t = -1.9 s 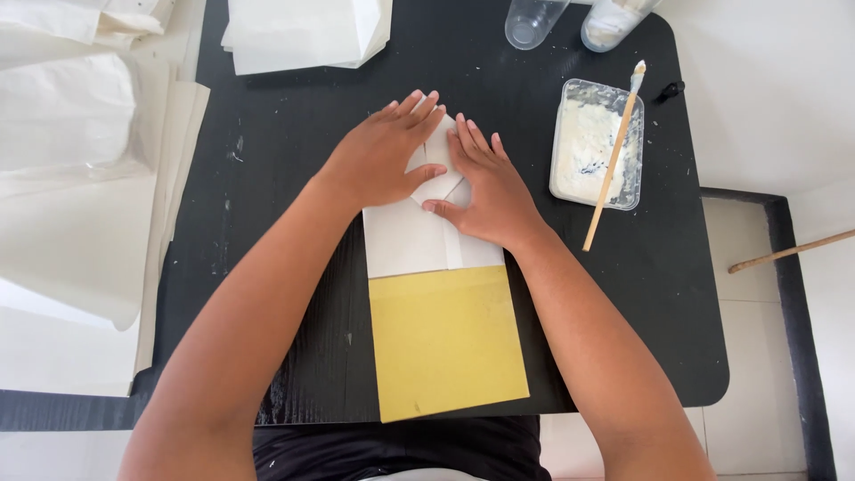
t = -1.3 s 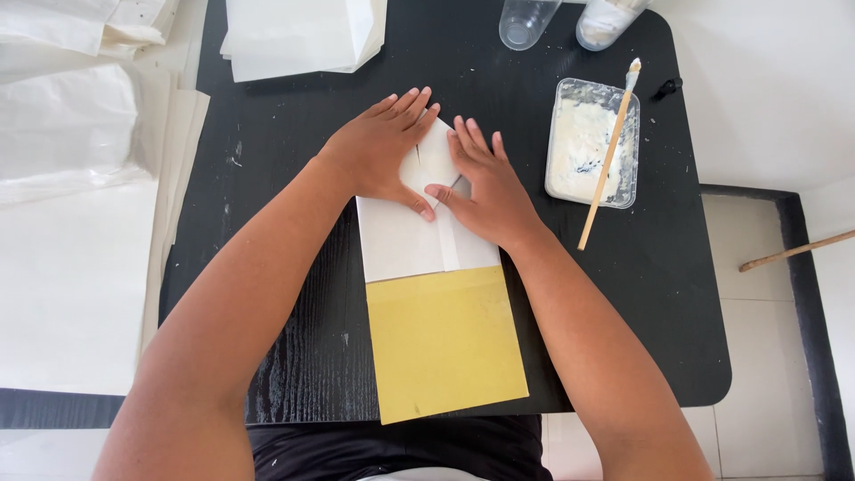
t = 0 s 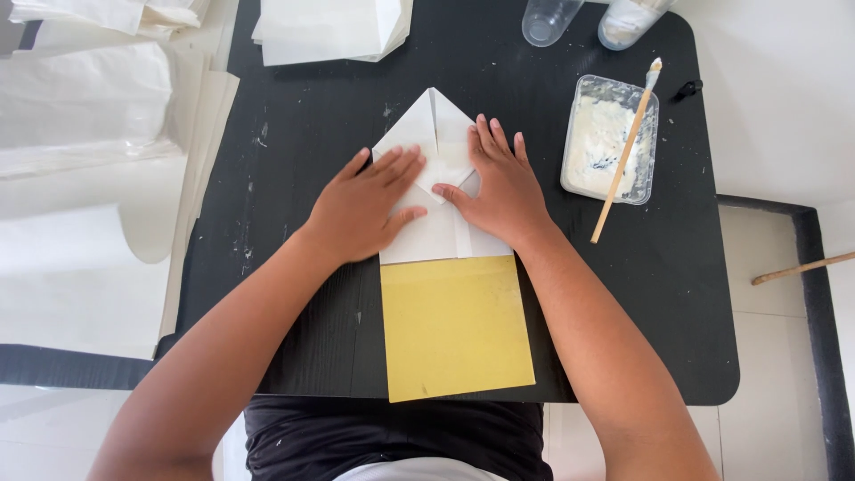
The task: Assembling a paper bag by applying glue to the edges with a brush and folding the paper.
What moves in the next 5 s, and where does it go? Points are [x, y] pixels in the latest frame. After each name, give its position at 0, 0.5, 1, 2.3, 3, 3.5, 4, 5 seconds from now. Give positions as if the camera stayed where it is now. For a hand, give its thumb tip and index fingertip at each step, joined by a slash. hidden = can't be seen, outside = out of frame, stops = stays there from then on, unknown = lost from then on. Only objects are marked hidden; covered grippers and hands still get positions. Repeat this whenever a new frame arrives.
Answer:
white paper bag with yellow card insert: [445, 240] [445, 238] [446, 238] [440, 257] [441, 258] [429, 242] [445, 240] [454, 238]
left hand: [424, 211]/[423, 164] [463, 146]/[448, 83] [423, 174]/[424, 128] [436, 182]/[433, 176] [443, 173]/[410, 133] [427, 146]/[399, 126] [422, 171]/[413, 128] [418, 179]/[407, 144]
right hand: [435, 186]/[470, 132] [438, 186]/[471, 128] [441, 189]/[448, 149] [443, 166]/[436, 163] [474, 151]/[491, 157] [437, 168]/[461, 125] [448, 164]/[472, 124] [455, 166]/[476, 109]

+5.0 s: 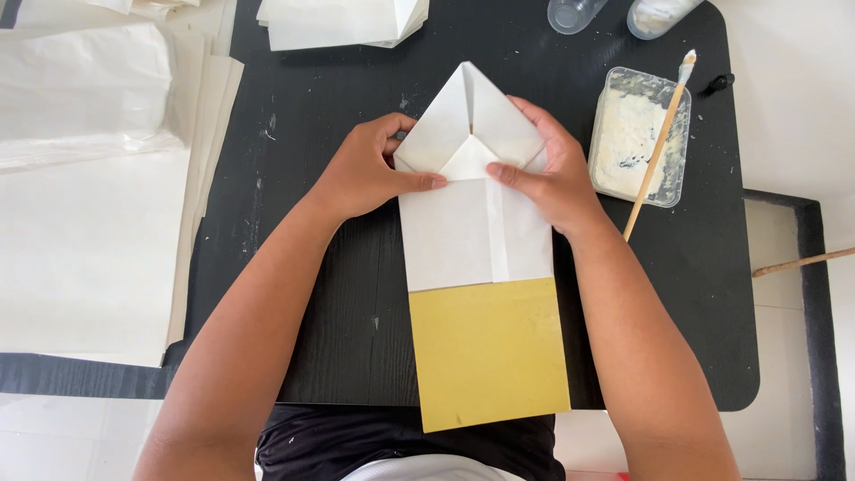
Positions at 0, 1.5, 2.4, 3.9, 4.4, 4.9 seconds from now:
white paper bag with yellow card insert: [478, 244] [477, 308] [479, 301] [476, 293] [485, 293] [486, 291]
left hand: [442, 182]/[429, 142] [458, 180]/[461, 173] [457, 167]/[466, 153] [450, 166]/[458, 154] [438, 163]/[441, 158] [432, 163]/[436, 157]
right hand: [481, 168]/[505, 105] [449, 210]/[482, 211] [454, 194]/[486, 197] [466, 186]/[493, 178] [470, 188]/[498, 174] [472, 187]/[498, 171]

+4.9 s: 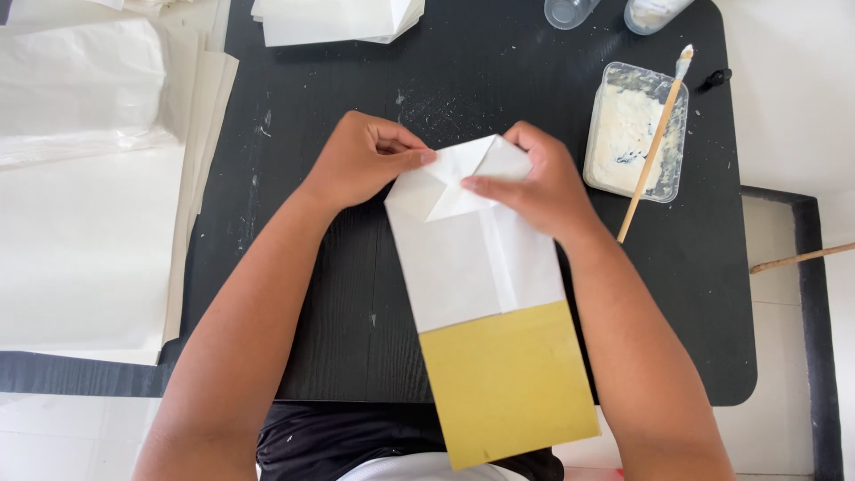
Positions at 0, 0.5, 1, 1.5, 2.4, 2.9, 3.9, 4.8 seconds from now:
white paper bag with yellow card insert: [484, 287] [476, 266] [474, 254] [466, 248] [462, 215] stops
long wooden glue brush: [656, 144] [656, 144] [656, 144] [656, 144] [656, 144] [690, 148] [811, 158] [815, 154]
left hand: [429, 159]/[432, 153] [446, 169]/[440, 154] [450, 176]/[453, 169] [450, 178]/[455, 165] [570, 262]/[591, 191] [590, 257]/[608, 193] [587, 257]/[612, 193] [587, 257]/[604, 199]
right hand: [469, 182]/[495, 167] [480, 149]/[507, 139] [506, 153]/[490, 147] [492, 152]/[484, 140] [701, 136]/[672, 121] [690, 141]/[680, 129] [719, 134]/[737, 126] [716, 151]/[743, 137]

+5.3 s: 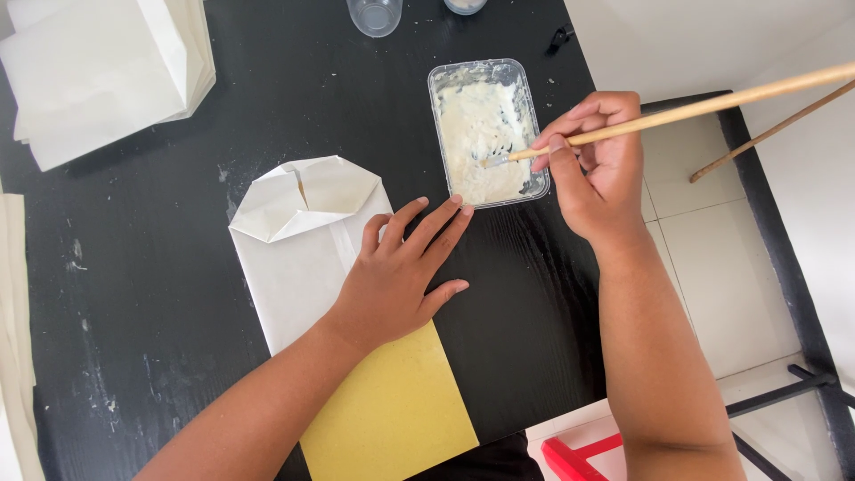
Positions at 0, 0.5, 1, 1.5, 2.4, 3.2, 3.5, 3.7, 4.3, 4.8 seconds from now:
long wooden glue brush: [657, 119] [663, 118] [657, 118] [657, 110] [637, 99] [670, 107] [664, 112] [679, 105] [638, 120] [648, 96]
right hand: [555, 138]/[575, 120] [559, 127]/[582, 114] [556, 130]/[577, 116] [559, 135]/[572, 118] [560, 134]/[573, 109] [580, 121]/[594, 106] [573, 133]/[582, 111] [582, 130]/[596, 108] [542, 148]/[553, 136] [567, 112]/[589, 97]

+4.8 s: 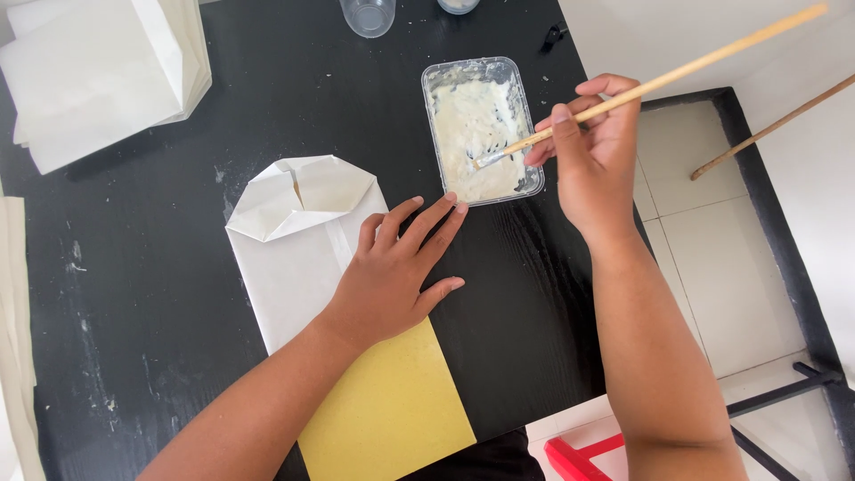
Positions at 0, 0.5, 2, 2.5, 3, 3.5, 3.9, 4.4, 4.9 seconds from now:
white paper bag with yellow card insert: [315, 283] [314, 285] [329, 324] [330, 315] [315, 310] [309, 312] [312, 303] [302, 298] [302, 297]
long wooden glue brush: [639, 91] [657, 90] [537, 176] [345, 128] [362, 137] [367, 133] [373, 130] [369, 119] [343, 126]
left hand: [463, 281]/[461, 211] [461, 281]/[460, 213] [250, 281]/[236, 230] [238, 253]/[258, 245] [264, 271]/[270, 250] [281, 275]/[275, 259] [286, 254]/[243, 210] [283, 237]/[243, 191] [290, 239]/[227, 182]
right hand: [558, 108]/[579, 93] [572, 100]/[590, 91] [483, 184]/[480, 167] [325, 132]/[323, 142] [358, 137]/[347, 143] [353, 141]/[347, 146] [329, 149]/[347, 136] [314, 146]/[333, 132] [278, 169]/[294, 150]

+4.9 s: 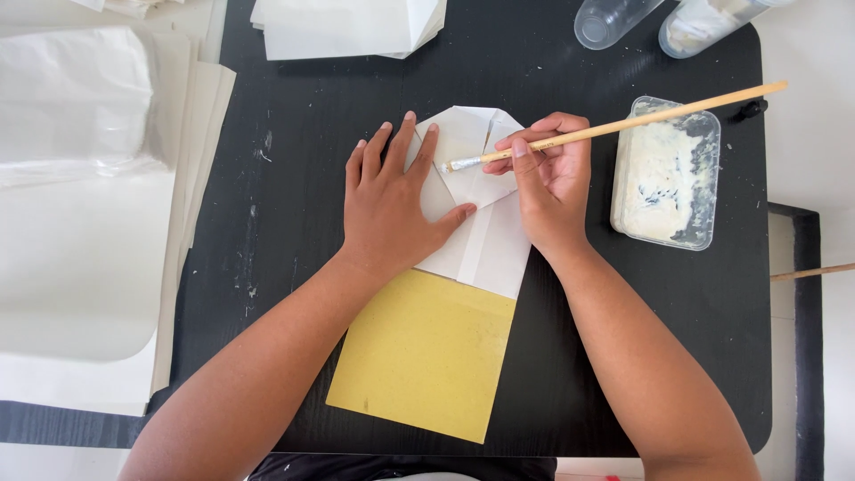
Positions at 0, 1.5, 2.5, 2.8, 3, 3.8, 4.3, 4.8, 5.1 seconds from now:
long wooden glue brush: [611, 127] [619, 131] [653, 129] [617, 132] [656, 128] [639, 121] [652, 123] [641, 122] [685, 122]
right hand: [520, 141]/[541, 130] [512, 148]/[531, 134] [541, 160]/[562, 142] [510, 159]/[526, 142] [552, 149]/[570, 135] [538, 150]/[556, 153] [550, 150]/[568, 153] [538, 153]/[556, 160] [570, 144]/[588, 153]

